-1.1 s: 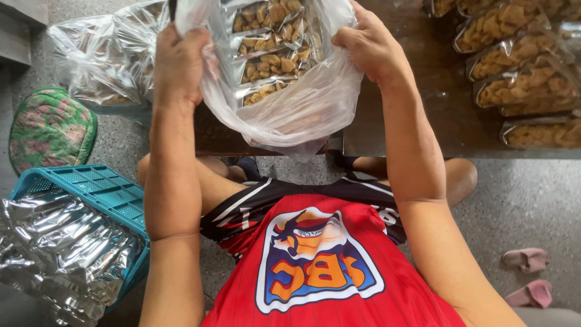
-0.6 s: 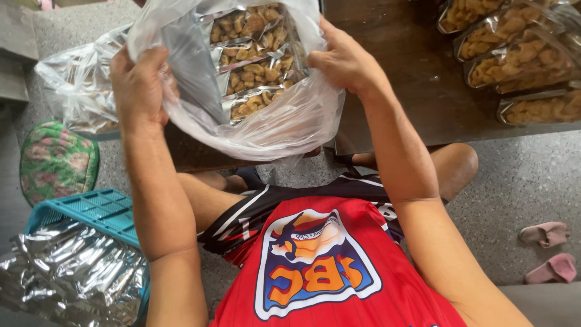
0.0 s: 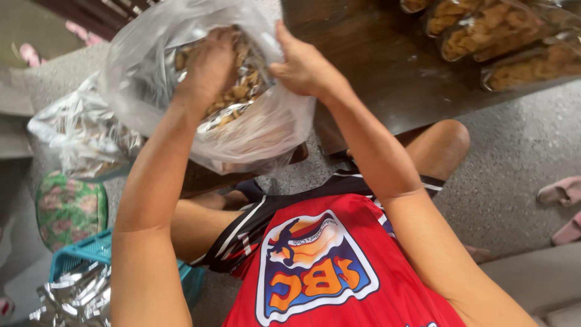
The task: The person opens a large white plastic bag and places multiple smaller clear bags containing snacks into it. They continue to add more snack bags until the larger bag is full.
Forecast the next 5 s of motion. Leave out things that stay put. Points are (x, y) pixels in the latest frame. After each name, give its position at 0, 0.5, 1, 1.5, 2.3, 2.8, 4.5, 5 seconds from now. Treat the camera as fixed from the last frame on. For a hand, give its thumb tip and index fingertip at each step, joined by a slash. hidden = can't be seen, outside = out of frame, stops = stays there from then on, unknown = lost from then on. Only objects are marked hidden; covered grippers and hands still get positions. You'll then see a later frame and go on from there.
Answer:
large white plastic bag: (211, 89) (217, 78) (217, 78) (217, 78) (222, 99) (208, 101) (190, 81) (190, 81)
clear snack pouch: hidden hidden (506, 33) (404, 46) (178, 61) (185, 55) (179, 34) (179, 34)
clear snack pouch: hidden hidden hidden hidden hidden hidden (480, 16) (313, 26)
left hand: (228, 59)/(231, 40) (347, 63)/(344, 59) (470, 66)/(480, 33) (389, 45)/(405, 3) (117, 75)/(80, 59) (101, 88)/(85, 88) outside outside
right hand: (274, 67)/(282, 18) (380, 40)/outside (507, 41)/(524, 24) (421, 33)/(429, 9) (214, 71)/(188, 37) (205, 48)/(200, 32) (471, 39)/(541, 1) (326, 60)/outside

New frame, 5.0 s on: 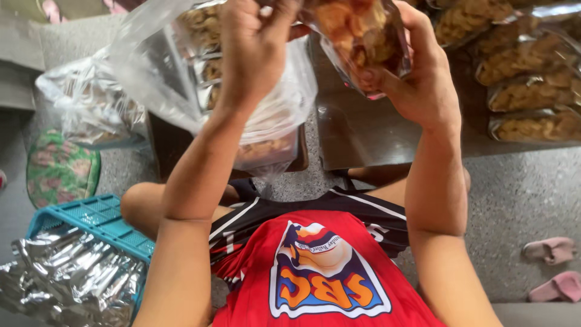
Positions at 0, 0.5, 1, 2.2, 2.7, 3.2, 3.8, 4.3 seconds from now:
large white plastic bag: (213, 77) (232, 84) (222, 80) (208, 81) (208, 81) (218, 84) (221, 78) (214, 56)
clear snack pouch: (356, 38) (220, 55) (224, 54) (219, 43) stops
clear snack pouch: hidden hidden hidden (493, 38) (298, 51) (190, 48) (214, 80) (224, 68)
left hand: outside (240, 102)/(240, 96) (247, 95)/(246, 88) (466, 35)/outside (239, 20)/(250, 0) (248, 122)/(248, 104) (259, 133)/(267, 112) (303, 101)/(295, 93)
right hand: (360, 74)/(386, 10) (225, 66)/(215, 23) (246, 64)/(231, 20) (509, 28)/(507, 15) (312, 76)/(331, 10) (224, 61)/(213, 25) (235, 91)/(222, 59) (273, 58)/(264, 29)

